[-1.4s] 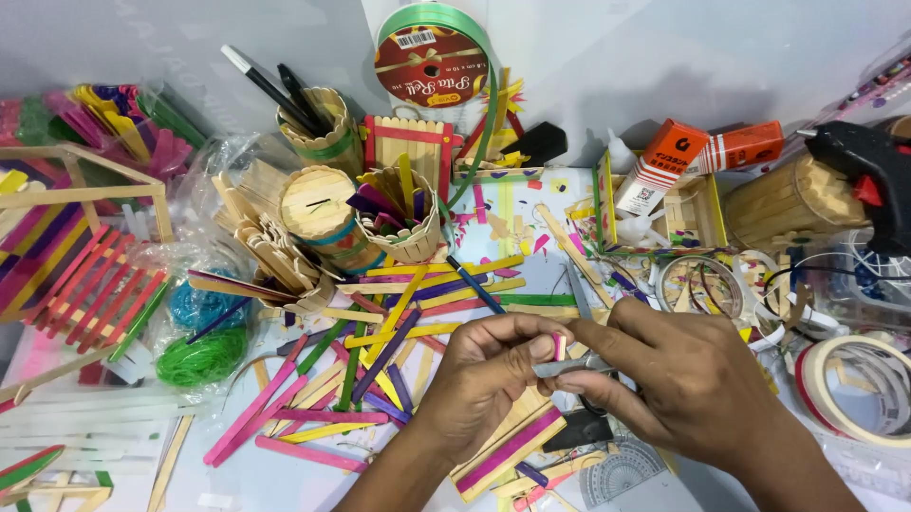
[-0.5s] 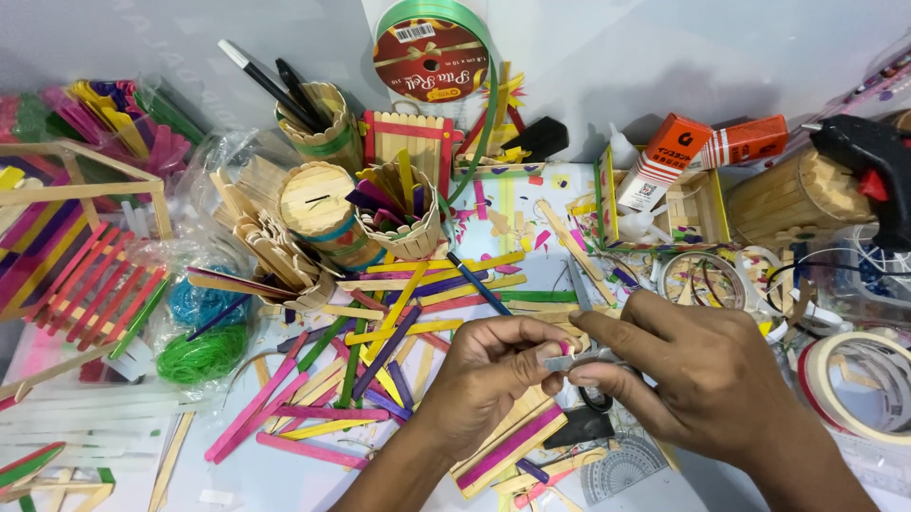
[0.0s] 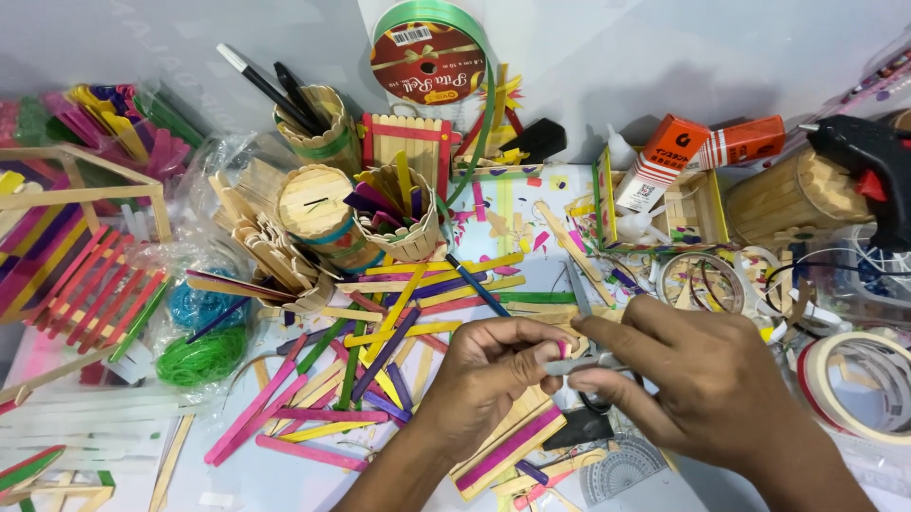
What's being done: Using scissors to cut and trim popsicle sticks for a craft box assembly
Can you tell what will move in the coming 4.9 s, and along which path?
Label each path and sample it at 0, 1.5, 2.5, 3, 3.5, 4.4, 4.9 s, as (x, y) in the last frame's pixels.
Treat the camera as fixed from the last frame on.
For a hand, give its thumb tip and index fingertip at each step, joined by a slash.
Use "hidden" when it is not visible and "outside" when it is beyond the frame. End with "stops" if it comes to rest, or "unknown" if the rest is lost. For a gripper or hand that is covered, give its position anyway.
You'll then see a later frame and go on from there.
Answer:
small pink and natural wood stick piece: (562, 348) (531, 316) (562, 331) (566, 332) (564, 331) (563, 355) (559, 354)
craft knife with yellow end: (601, 361) (596, 340) (632, 340) (646, 332) (652, 328) (613, 358) (597, 365)
left hand: (550, 353)/(565, 342) (522, 315)/(526, 311) (556, 339)/(561, 323) (565, 350)/(566, 327) (558, 345)/(557, 325) (559, 361)/(571, 341) (550, 356)/(560, 339)
right hand: (580, 380)/(581, 326) (598, 322)/(555, 341) (576, 340)/(645, 365) (584, 333)/(585, 334) (584, 337)/(577, 322) (583, 390)/(574, 330) (582, 377)/(583, 344)

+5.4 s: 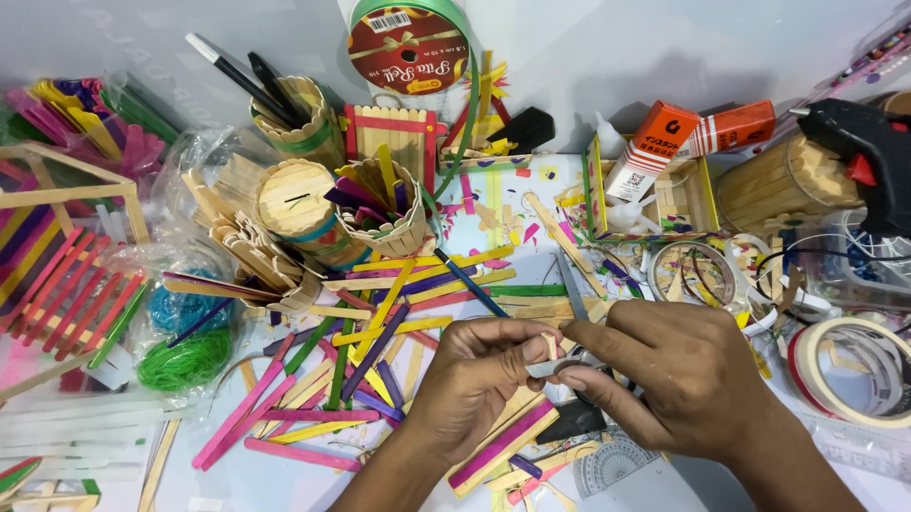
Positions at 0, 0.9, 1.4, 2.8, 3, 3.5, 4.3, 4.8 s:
small pink and natural wood stick piece: (551, 347) (555, 347) (556, 351) (559, 352) (561, 352) (562, 352) (564, 354) (567, 371)
craft knife with yellow end: (587, 361) (592, 360) (591, 364) (594, 362) (596, 360) (597, 361) (599, 362) (604, 352)
left hand: (542, 347)/(553, 333) (548, 354)/(558, 337) (550, 356)/(560, 341) (552, 360)/(560, 340) (552, 365)/(560, 344) (551, 367)/(558, 342) (553, 363)/(561, 343) (560, 369)/(573, 354)
right hand: (567, 373)/(565, 332) (573, 371)/(571, 330) (572, 374)/(571, 336) (574, 372)/(574, 335) (580, 369)/(577, 331) (579, 371)/(577, 330) (582, 369)/(576, 337) (586, 365)/(582, 324)

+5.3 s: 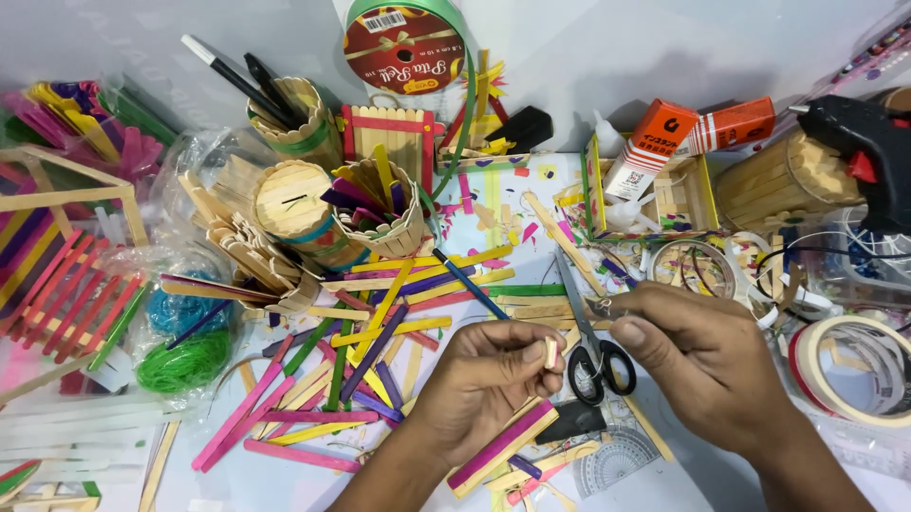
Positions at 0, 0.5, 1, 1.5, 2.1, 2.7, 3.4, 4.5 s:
small pink and natural wood stick piece: (551, 353) (549, 343) (556, 343) (558, 352) (559, 355) (557, 355) (547, 347) (552, 332)
craft knife with yellow end: (615, 311) (609, 346) (613, 356) (619, 363) (626, 370) (624, 370) (607, 361) (620, 336)
left hand: (545, 355)/(557, 340) (538, 344)/(547, 331) (540, 339)/(555, 342) (549, 351)/(568, 347) (546, 351)/(574, 354) (544, 345)/(567, 361) (538, 339)/(550, 348) (543, 336)/(549, 328)
right hand: (621, 324)/(608, 329) (550, 372)/(549, 319) (548, 365)/(555, 324) (549, 370)/(553, 331) (550, 373)/(561, 334) (546, 374)/(556, 332) (562, 413)/(559, 310) (550, 351)/(548, 329)

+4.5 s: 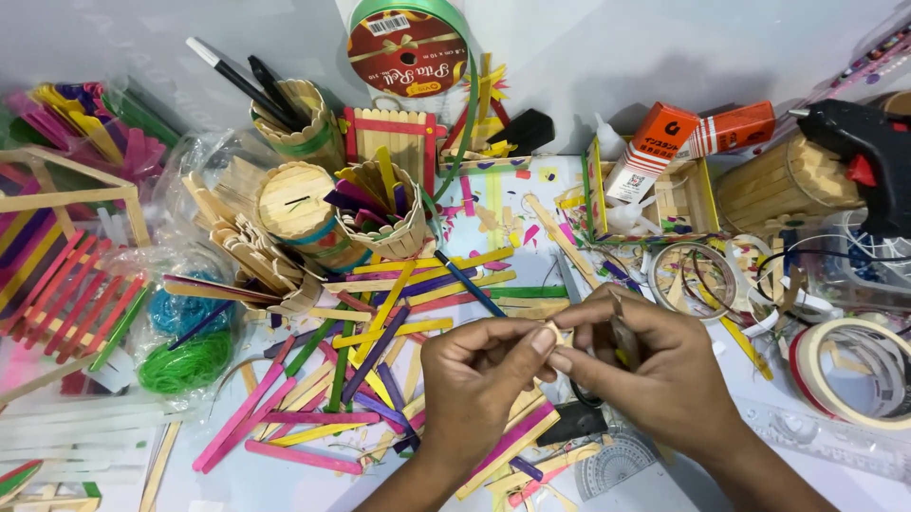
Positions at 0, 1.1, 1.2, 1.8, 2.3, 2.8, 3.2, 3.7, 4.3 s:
small pink and natural wood stick piece: (555, 334) (553, 350) (554, 352) (555, 357) (557, 358) (561, 357) (563, 362) (565, 362) (573, 378)
craft knife with yellow end: (623, 338) (602, 361) (602, 364) (600, 370) (602, 368) (606, 364) (612, 364) (607, 367) (658, 355)
left hand: (547, 338)/(552, 330) (545, 353)/(556, 337) (546, 354)/(558, 343) (550, 357)/(562, 346) (551, 359)/(560, 349) (553, 364)/(564, 350) (556, 368)/(568, 358) (556, 371)/(568, 354) (569, 375)/(577, 362)
right hand: (554, 353)/(551, 330) (581, 373)/(578, 327) (576, 383)/(575, 328) (572, 381)/(573, 332) (571, 378)/(572, 328) (574, 372)/(579, 324) (589, 379)/(585, 326) (581, 376)/(580, 323) (595, 387)/(581, 327)

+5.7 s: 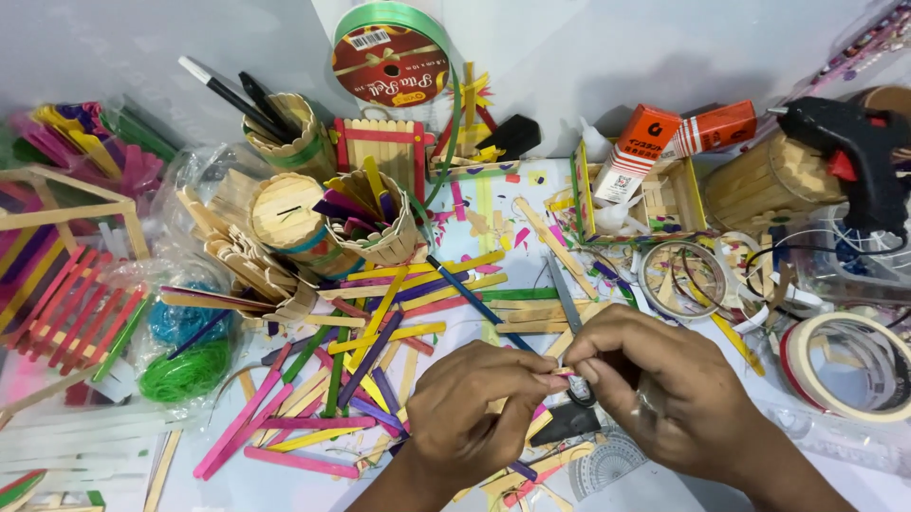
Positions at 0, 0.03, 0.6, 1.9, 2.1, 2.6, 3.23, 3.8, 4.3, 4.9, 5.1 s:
small pink and natural wood stick piece: (562, 371) (562, 371) (571, 379) (550, 357) (548, 353) (545, 347) (510, 314) (491, 305) (483, 297) (530, 317) (537, 324)
craft knife with yellow end: (648, 405) (648, 402) (659, 365) (675, 366) (667, 361) (657, 362) (610, 309) (634, 342) (666, 386) stops
black sandpaper piece: (567, 424) (567, 424) (567, 424) (567, 424) (567, 424) (567, 424) (567, 424) (567, 424) (564, 417) (561, 330) (566, 330)
left hand: (534, 369)/(549, 382) (537, 370)/(549, 382) (558, 395)/(564, 397) (554, 372)/(542, 349) (550, 368)/(541, 347) (546, 360)/(534, 342) (504, 318)/(499, 302) (484, 304)/(479, 285) (471, 296)/(468, 271) (520, 319)/(519, 291) (536, 332)/(528, 298)
right hand: (581, 369)/(575, 363) (583, 366)/(575, 364) (588, 365)/(570, 376) (570, 376)/(558, 358) (567, 372)/(556, 352) (568, 368)/(554, 348) (601, 329)/(600, 303) (563, 382)/(556, 376) (580, 445)/(574, 417) (549, 337)/(553, 353) (546, 341)/(547, 323)

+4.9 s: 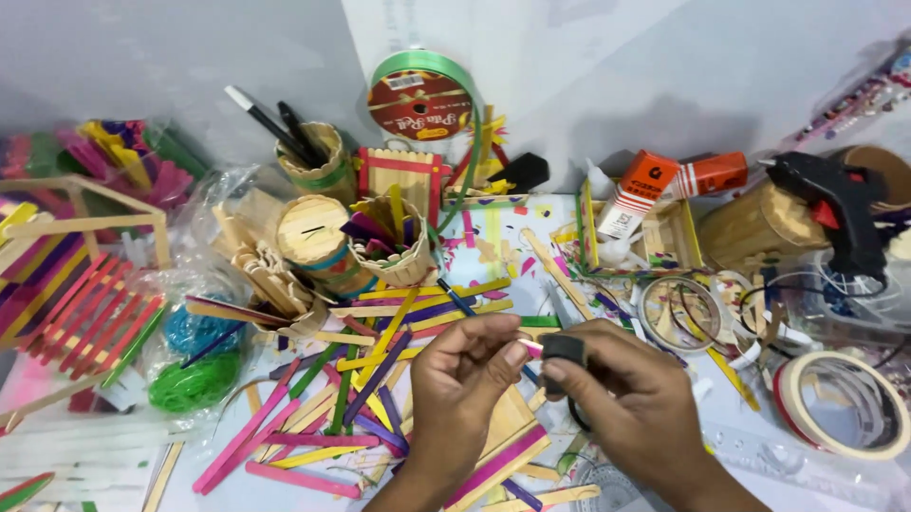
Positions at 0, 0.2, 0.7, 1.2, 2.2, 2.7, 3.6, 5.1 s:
small pink and natural wood stick piece: (531, 347) (538, 353) (536, 359) (527, 351) hidden hidden (528, 367) (537, 393)
black sandpaper piece: (562, 358) (572, 356) (558, 360) (547, 353) (533, 364) (536, 369) (540, 366) (544, 382)
left hand: (522, 349)/(521, 322) (538, 361)/(530, 329) (534, 368)/(531, 358) (529, 360)/(525, 343) (525, 369)/(520, 361) (529, 370)/(524, 362) (531, 372)/(521, 366) (534, 396)/(527, 385)
right hand: (549, 366)/(552, 382) (547, 369)/(548, 353) (564, 378)/(539, 341) (554, 366)/(537, 330) (550, 374)/(533, 340) (557, 375)/(532, 344) (553, 371)/(535, 333) (555, 397)/(545, 360)

